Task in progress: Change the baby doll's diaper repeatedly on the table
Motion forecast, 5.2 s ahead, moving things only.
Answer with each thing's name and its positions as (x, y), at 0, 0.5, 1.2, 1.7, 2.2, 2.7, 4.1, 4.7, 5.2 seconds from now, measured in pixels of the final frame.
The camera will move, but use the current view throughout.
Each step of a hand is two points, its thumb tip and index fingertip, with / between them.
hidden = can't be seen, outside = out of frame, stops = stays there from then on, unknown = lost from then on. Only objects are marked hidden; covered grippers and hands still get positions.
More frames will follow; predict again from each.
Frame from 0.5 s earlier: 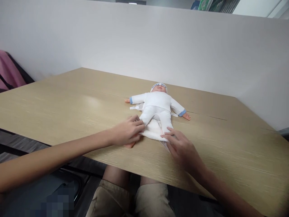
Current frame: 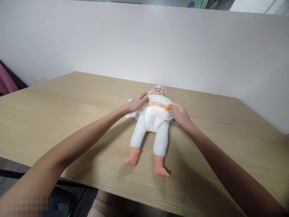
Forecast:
white disposable diaper: (156, 116) (155, 122) (154, 128) (155, 127) (155, 127) (156, 124) (153, 125) stops
left hand: (148, 99)/(146, 102) (147, 104)/(147, 107) (175, 124)/(170, 117) (173, 126)/(171, 114) (173, 127)/(171, 113) (149, 122)/(156, 110) (150, 104)/(145, 112) (145, 109)/(142, 108) (148, 145)/(143, 146)
right hand: (168, 104)/(167, 109) (168, 111)/(168, 113) (175, 127)/(181, 130) (178, 119)/(181, 127) (170, 120)/(168, 117) (170, 127)/(165, 115) (146, 112)/(145, 104) (159, 109)/(153, 104) (157, 149)/(157, 150)

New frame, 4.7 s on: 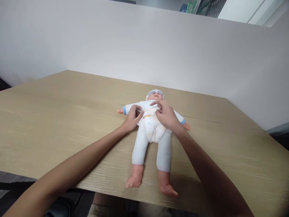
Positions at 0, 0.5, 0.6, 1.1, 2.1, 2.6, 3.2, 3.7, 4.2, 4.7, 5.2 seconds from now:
left hand: (144, 110)/(141, 110) (149, 146)/(144, 148) (150, 142)/(143, 141) (150, 136)/(142, 138) (148, 135)/(144, 135) (149, 135)/(144, 135) (149, 134)/(143, 129) (149, 134)/(145, 131) (149, 132)/(146, 130) (148, 131)/(146, 129) (147, 131)/(146, 129)
right hand: (158, 111)/(152, 106) (158, 150)/(158, 151) (158, 143)/(160, 145) (156, 141)/(156, 137) (159, 140)/(157, 136) (157, 142)/(155, 135) (159, 138)/(163, 131) (162, 138)/(162, 135) stops

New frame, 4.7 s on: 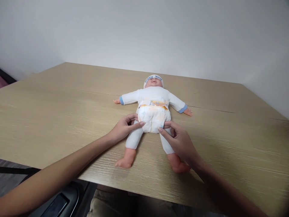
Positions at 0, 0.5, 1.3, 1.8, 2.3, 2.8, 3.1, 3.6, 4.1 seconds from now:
baby doll in white outfit: (153, 108) (153, 108) (153, 108) (153, 108) (157, 109) outside outside outside outside
white disposable diaper: (153, 117) (152, 117) (153, 116) (153, 115) (160, 116) outside outside outside outside
left hand: (145, 123)/(144, 120) (144, 122)/(144, 121) (133, 111)/(132, 111) (136, 101)/(133, 93) (140, 100)/(135, 93) outside/(140, 211) outside outside outside
right hand: (160, 127)/(160, 128) (160, 128)/(159, 128) (171, 119)/(171, 118) (172, 106)/(175, 98) (174, 103)/(176, 99) (218, 195)/(208, 170) outside outside outside

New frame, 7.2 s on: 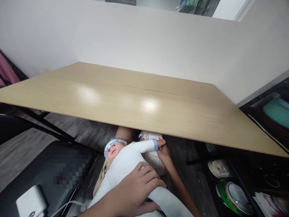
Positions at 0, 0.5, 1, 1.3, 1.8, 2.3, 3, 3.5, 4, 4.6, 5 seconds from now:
baby doll in white outfit: (135, 178) (132, 175) (133, 174) (134, 177) (126, 191) (137, 198) (152, 138) (150, 125) (149, 107) (150, 96) (151, 92)
left hand: (162, 207)/(165, 186) (162, 206)/(166, 184) (163, 203)/(166, 182) (162, 205)/(167, 189) outside/(141, 215) (111, 172)/(100, 158) (131, 125)/(133, 117) (130, 116)/(126, 112) (137, 97)/(131, 97) (138, 90)/(132, 87) (136, 88)/(132, 85)

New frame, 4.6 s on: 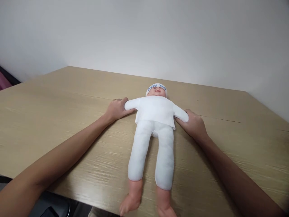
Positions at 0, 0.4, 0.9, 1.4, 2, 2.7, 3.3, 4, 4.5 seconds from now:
baby doll in white outfit: (155, 124) (157, 117) (156, 115) (155, 114) (154, 138) stops
left hand: (136, 109)/(127, 104) (133, 106)/(128, 100) (132, 105)/(130, 98) (127, 110)/(121, 97) outside outside unknown
right hand: (176, 116)/(181, 116) (179, 114)/(185, 111) (181, 113)/(184, 110) (181, 120)/(190, 111) outside outside outside outside outside/(130, 194)

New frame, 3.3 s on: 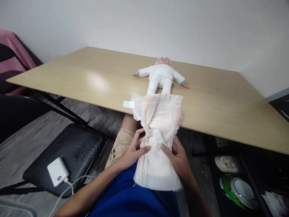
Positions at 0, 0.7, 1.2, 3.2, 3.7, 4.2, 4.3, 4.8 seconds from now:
baby doll in white outfit: (161, 77) (161, 77) (161, 77) (163, 62) (162, 60) (163, 69) (164, 71) (162, 76)
white disposable diaper: (157, 142) (157, 144) (152, 140) hidden hidden (160, 86) stops
left hand: (151, 146)/(148, 129) (152, 146)/(149, 135) (144, 143)/(145, 136) (180, 64)/(186, 58) (179, 64)/(185, 59) (171, 85)/(178, 79) (169, 87)/(177, 81) (144, 95)/(153, 94)
right hand: (161, 143)/(161, 134) (164, 130)/(167, 118) (146, 122)/(147, 110) unknown

